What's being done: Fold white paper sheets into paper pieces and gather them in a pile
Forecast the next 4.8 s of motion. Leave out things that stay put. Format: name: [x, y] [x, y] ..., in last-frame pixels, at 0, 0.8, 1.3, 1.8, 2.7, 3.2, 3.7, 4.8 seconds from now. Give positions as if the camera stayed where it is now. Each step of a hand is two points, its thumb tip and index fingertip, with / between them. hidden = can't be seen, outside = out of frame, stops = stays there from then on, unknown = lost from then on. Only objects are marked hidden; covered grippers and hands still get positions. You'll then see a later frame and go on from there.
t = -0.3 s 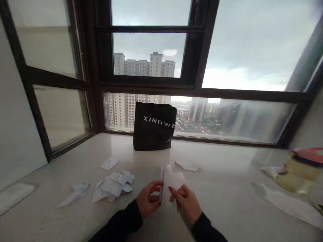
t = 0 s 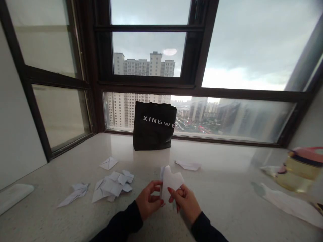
white paper airplane: [172, 183] [172, 182] [171, 182] [171, 182] [175, 186] [178, 203] [177, 203] [172, 190]
left hand: [166, 204]/[164, 186] [168, 205]/[167, 186] [167, 206]/[169, 193] [168, 206]/[169, 193] [164, 208]/[168, 201] [139, 174]/[143, 170] [88, 173]/[87, 170] [153, 184]/[154, 176]
right hand: [169, 188]/[169, 189] [170, 187]/[178, 177] [169, 187]/[169, 188] [170, 187]/[172, 193] [177, 185]/[175, 179] [177, 193]/[174, 194] [176, 191]/[174, 195] [179, 187]/[178, 190]

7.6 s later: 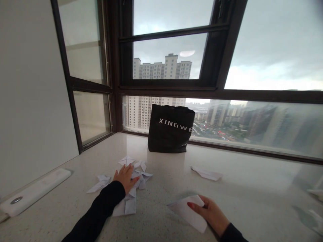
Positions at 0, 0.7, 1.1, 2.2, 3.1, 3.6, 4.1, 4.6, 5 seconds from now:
white paper airplane: [190, 212] [191, 212] [189, 213] [191, 213] [190, 213] [186, 211] [184, 206] [187, 208] [184, 203]
white paper airplane: [144, 175] [144, 175] [144, 175] [133, 180] [139, 166] [157, 186] [173, 200] [178, 193] [181, 200]
left hand: [139, 181]/[135, 170] [138, 183]/[140, 175] [147, 182]/[148, 174] [154, 187]/[153, 179] [135, 159]/[135, 153] [154, 182]/[156, 164] [175, 190]/[172, 178] [167, 180]/[182, 199] [175, 192]/[183, 210]
right hand: [190, 205]/[187, 207] [190, 205]/[188, 208] [189, 205]/[187, 208] [189, 205]/[187, 208] [189, 205]/[187, 208] [187, 206]/[185, 208] [183, 209]/[181, 211] [188, 201]/[186, 202] [186, 207]/[186, 204]

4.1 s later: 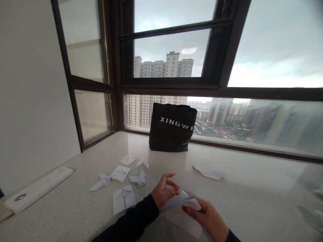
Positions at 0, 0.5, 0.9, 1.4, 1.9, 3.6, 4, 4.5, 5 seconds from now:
white paper airplane: [186, 204] [189, 206] [185, 201] [190, 201] [192, 212] [219, 188] [215, 186] [217, 184] [219, 187]
white paper airplane: [175, 199] [179, 191] [181, 198] [187, 198] [190, 206] [221, 186] [216, 185] [220, 180] [221, 184]
folded white paper square: [121, 173] [121, 173] [121, 173] [121, 173] [121, 173] [121, 173] [121, 173] [123, 168] [126, 163]
left hand: [176, 189]/[174, 176] [168, 178]/[184, 197] [176, 190]/[184, 209] [183, 207]/[184, 207] [190, 218]/[186, 227] [186, 203]/[191, 225] [189, 208]/[192, 230] [130, 165]/[126, 162] unknown
right hand: [184, 207]/[182, 209] [190, 199]/[188, 200] [187, 205]/[187, 203] [189, 202]/[189, 184] [186, 208]/[188, 208] [223, 184]/[229, 195] [220, 184]/[228, 190] [224, 178]/[229, 176] [185, 212]/[179, 208]

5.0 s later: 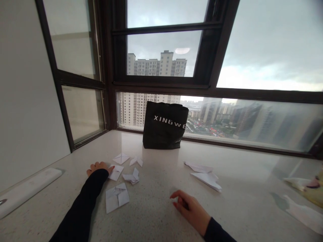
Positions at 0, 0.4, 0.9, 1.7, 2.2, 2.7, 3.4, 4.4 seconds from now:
folded white paper square: [120, 161] [122, 157] [160, 182] [171, 196] [170, 195] [170, 199] [168, 198] [177, 191]
small folded paper square with diagonal creases: [121, 159] [121, 159] [121, 159] [121, 159] [121, 159] [121, 159] [123, 158] [164, 177]
right hand: [176, 205]/[171, 202] [177, 206]/[171, 204] [174, 194]/[170, 200] [171, 197]/[173, 202] [170, 198]/[173, 203] [170, 199]/[169, 204] [171, 198]/[171, 203] [180, 191]/[178, 198]

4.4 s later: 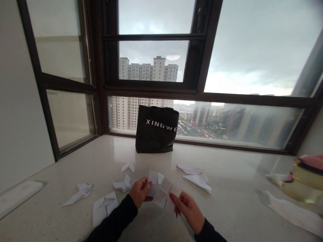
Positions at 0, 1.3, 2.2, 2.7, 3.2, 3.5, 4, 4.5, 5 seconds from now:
folded white paper square: [168, 196] [163, 204] [164, 205] [170, 199] [168, 203] [164, 213] [167, 210] [175, 192] [174, 191]
small folded paper square with diagonal creases: [154, 183] [161, 202] [162, 203] [168, 197] [166, 199] [164, 208] [166, 206] [173, 189] [173, 189]
large folded paper square with raised flaps: [104, 208] [104, 208] [144, 195] [156, 192] [156, 188] [162, 191] [164, 191] [159, 192] [159, 192]
left hand: [154, 182]/[152, 183] [142, 199]/[142, 187] [149, 197]/[148, 176] [154, 185]/[157, 182] [153, 185]/[153, 178] [160, 193]/[161, 188] [162, 197]/[165, 192] [158, 191]/[157, 185] [159, 190]/[156, 185]
right hand: [172, 195]/[170, 203] [168, 201]/[169, 206] [168, 203]/[164, 203] [174, 198]/[167, 191] [173, 200]/[167, 192] [169, 208]/[164, 203] [171, 210]/[170, 207] [180, 190]/[175, 186] [180, 189]/[175, 187]

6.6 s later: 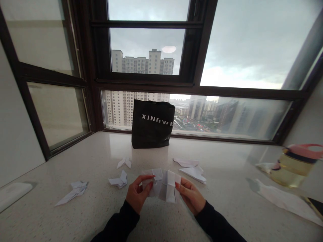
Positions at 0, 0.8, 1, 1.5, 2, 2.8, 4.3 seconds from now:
folded white paper square: [170, 186] [171, 202] [171, 204] [171, 188] [164, 193] [163, 194] hidden
small folded paper square with diagonal creases: [168, 185] [169, 201] [169, 202] [169, 186] [163, 192] [162, 192] hidden
large folded paper square with raised flaps: [153, 182] [154, 185] [154, 185] [154, 186] [158, 193] [161, 194] hidden
left hand: [153, 185]/[153, 178] [156, 187]/[158, 182] [158, 187]/[158, 183] [156, 187]/[156, 183] [159, 190]/[162, 186] [161, 195]/[155, 175] [127, 162]/[124, 158]
right hand: [176, 185]/[169, 178] [176, 196]/[166, 190] [176, 197]/[166, 189] [177, 186]/[171, 182] [167, 188]/[167, 192] [167, 190]/[168, 195] unknown

